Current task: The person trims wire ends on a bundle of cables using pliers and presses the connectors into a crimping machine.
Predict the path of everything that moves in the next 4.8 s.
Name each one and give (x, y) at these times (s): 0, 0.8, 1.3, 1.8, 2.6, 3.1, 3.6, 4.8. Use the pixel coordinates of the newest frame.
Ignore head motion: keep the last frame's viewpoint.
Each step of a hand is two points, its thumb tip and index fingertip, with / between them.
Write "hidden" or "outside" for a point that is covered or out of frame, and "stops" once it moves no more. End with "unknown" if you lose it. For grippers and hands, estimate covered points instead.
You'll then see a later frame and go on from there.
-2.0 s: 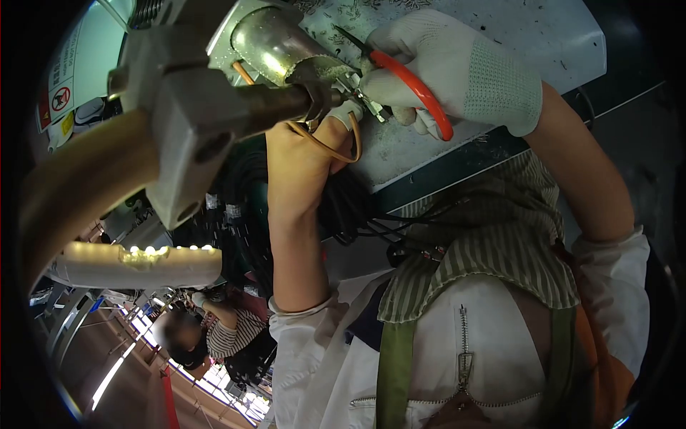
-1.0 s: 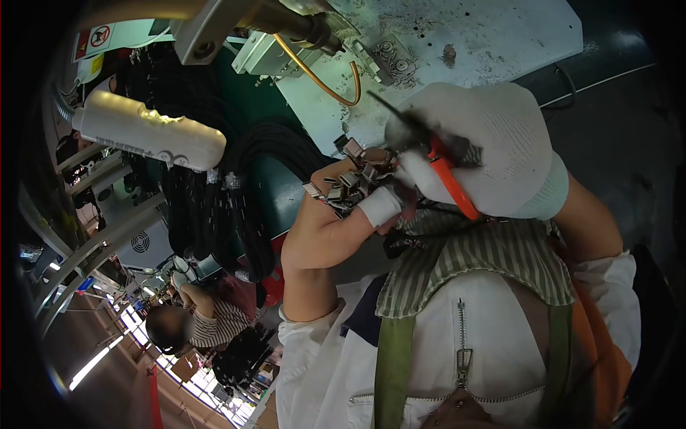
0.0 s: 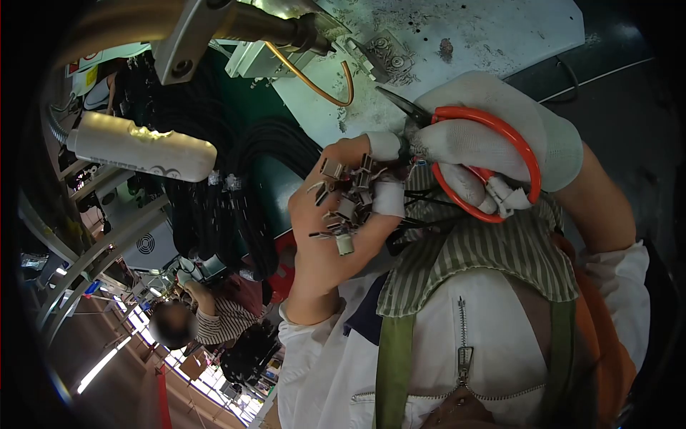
red-handled cutting pliers: (448, 116) (419, 188) (417, 174) (388, 165) (381, 25) (369, 26) (368, 27) (404, 140)
bundle of black cables with metal connectors: (352, 195) (331, 196) (328, 182) (295, 155) (314, 120) (315, 125) (314, 128) (291, 152)
left hand: (395, 185)/(382, 151) (375, 161)/(345, 138) (365, 154)/(342, 133) (350, 143)/(327, 131) (322, 61)/(316, 81) (325, 59)/(321, 70) (320, 65)/(321, 83) (334, 142)/(324, 127)
right hand: (430, 168)/(444, 171) (395, 196)/(407, 176) (401, 177)/(401, 157) (374, 162)/(387, 146) (352, 32)/(378, 46) (350, 35)/(369, 41) (357, 40)/(370, 42) (392, 125)/(372, 93)

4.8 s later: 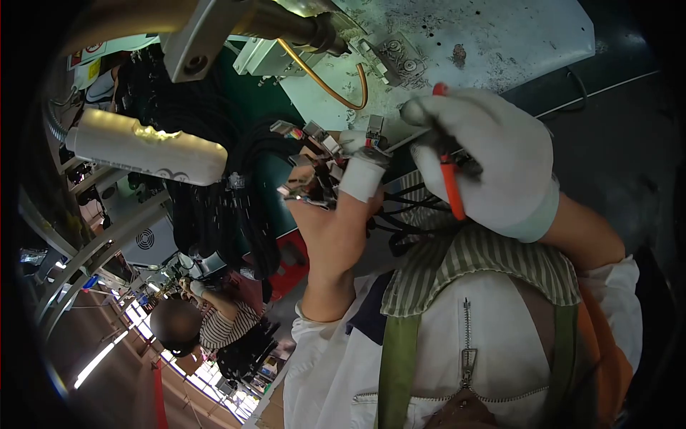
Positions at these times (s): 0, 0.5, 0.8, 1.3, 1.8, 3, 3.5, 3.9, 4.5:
red-handled cutting pliers: (447, 166) (423, 148) (419, 140) (432, 185) (409, 180) (416, 170) (439, 139) (415, 44) (414, 35)
bundle of black cables with metal connectors: (324, 169) (318, 157) (317, 155) (335, 202) (325, 176) (330, 153) (322, 137) (343, 144) (347, 150)
left hand: (373, 162)/(361, 144) (337, 156)/(362, 159) (335, 154)/(356, 158) (367, 173)/(344, 149) (377, 168)/(353, 145) (375, 152)/(369, 142) (361, 131)/(354, 140) (354, 74)/(344, 94) (361, 74)/(345, 96)
right hand: (434, 148)/(418, 114) (435, 143)/(398, 122) (432, 139)/(397, 119) (409, 198)/(412, 177) (406, 162)/(402, 140) (406, 160)/(408, 135) (414, 140)/(419, 137) (394, 42)/(413, 53) (407, 33)/(420, 41)

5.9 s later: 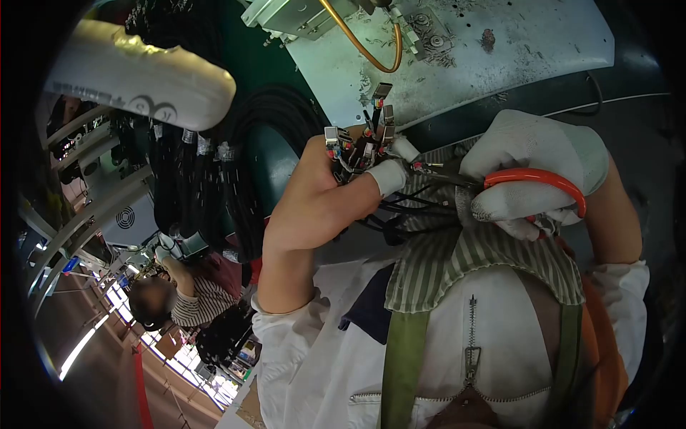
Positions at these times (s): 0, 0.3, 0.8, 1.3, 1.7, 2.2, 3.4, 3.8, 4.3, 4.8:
red-handled cutting pliers: (495, 178) (484, 191) (485, 192) (479, 123) (485, 158) (469, 195) (443, 169) (452, 163) (453, 161) (463, 174)
bundle of black cables with metal connectors: (360, 150) (358, 155) (318, 134) (371, 184) (356, 176) (380, 199) (343, 140) (341, 125) (351, 124) (359, 138)
left hand: (393, 167)/(403, 152) (388, 173)/(398, 155) (373, 136)/(386, 128) (424, 190)/(413, 166) (417, 156)/(384, 141) (416, 162)/(389, 138) (400, 133)/(386, 116) (393, 127)/(387, 110) (412, 128)/(398, 109) (417, 128)/(402, 110)
right hand: (489, 233)/(480, 239) (488, 240)/(482, 246) (473, 182)/(486, 163) (455, 149)/(467, 150) (459, 140)/(456, 103) (440, 197)/(454, 179) (426, 166)/(433, 142) (426, 171)/(433, 157) (460, 157)/(452, 119) (444, 180)/(453, 159)

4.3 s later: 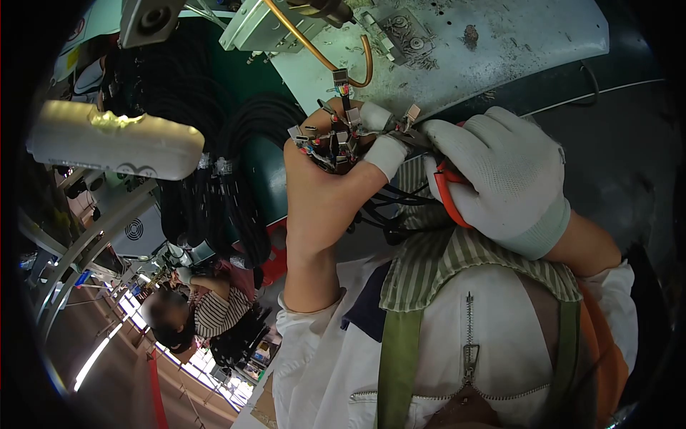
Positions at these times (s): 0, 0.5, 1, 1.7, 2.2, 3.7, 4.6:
red-handled cutting pliers: (442, 175) (451, 189) (444, 172) (436, 12) outside (477, 85) (510, 131)
bundle of black cables with metal connectors: (334, 145) (341, 160) (336, 143) (337, 126) (346, 120) (363, 113) (411, 183)
left hand: (397, 144)/(381, 125) (400, 146)/(384, 127) (389, 140)/(381, 130) (353, 45)/(340, 67) (360, 37)/(353, 49) (395, 121)/(404, 111) (455, 191)/(449, 160)
right hand: (449, 169)/(437, 132) (431, 196)/(441, 173) (431, 178)/(430, 160) (417, 19)/(433, 29) (408, 5)/(426, 18) (441, 92)/(477, 101) (488, 141)/(489, 123)

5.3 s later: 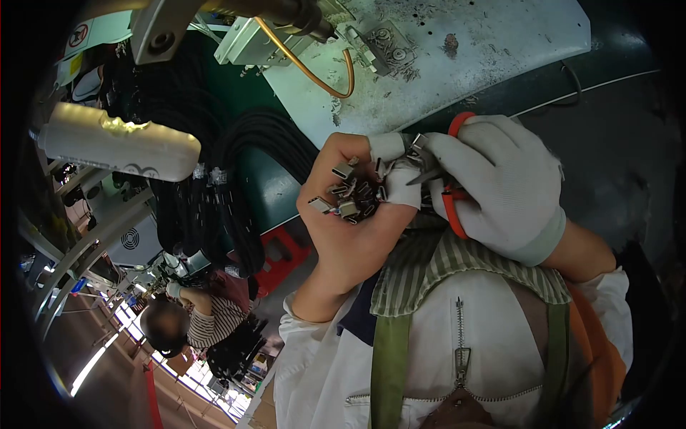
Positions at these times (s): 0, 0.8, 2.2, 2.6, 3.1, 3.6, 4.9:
red-handled cutting pliers: (449, 188) (461, 192) (403, 20) (397, 18) (399, 21) (510, 81) (473, 197)
bundle of black cables with metal connectors: (357, 193) (378, 190) (326, 130) (324, 134) (321, 128) (337, 163) (335, 191)
left hand: (406, 172)/(387, 148) (422, 165)/(392, 146) (346, 59)/(338, 59) (343, 59)/(326, 47) (319, 64)/(326, 66) (378, 165)/(378, 127) (389, 170)/(372, 143)
right hand: (448, 172)/(447, 140) (448, 184)/(458, 159) (378, 26)/(405, 43) (372, 29)/(399, 45) (374, 46)/(398, 49) (488, 96)/(492, 115) (473, 235)/(454, 235)

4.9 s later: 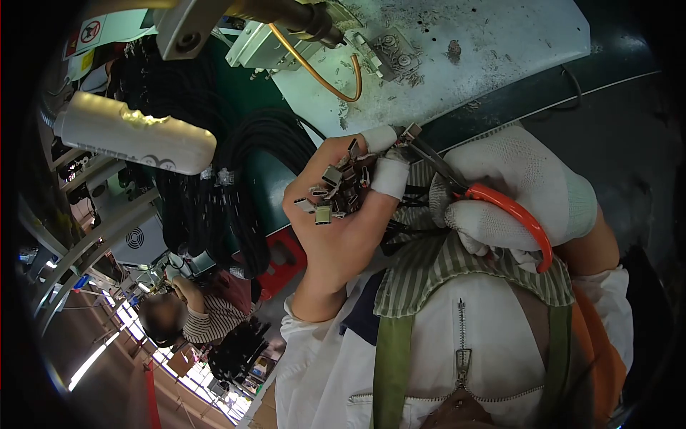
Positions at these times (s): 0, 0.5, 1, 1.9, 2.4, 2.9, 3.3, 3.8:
red-handled cutting pliers: (477, 192) (513, 209) (414, 65) (430, 121) (478, 128) (432, 175) (452, 191) (420, 172)
bundle of black cables with metal connectors: (344, 187) (369, 184) (306, 131) (343, 188) (385, 189) (342, 186) (377, 202) (335, 172)
left hand: (396, 167)/(380, 141) (413, 179)/(405, 141) (335, 113)/(339, 103) (394, 174)/(375, 158) (423, 181)/(408, 149) (390, 164)/(363, 151) (406, 178)/(380, 146) (383, 156)/(360, 138)
right hand: (477, 229)/(459, 229) (499, 155)/(481, 162) (382, 77)/(400, 103) (403, 118)/(399, 94) (452, 148)/(458, 146) (435, 167)/(423, 135) (427, 195)/(441, 175) (421, 160)/(411, 132)

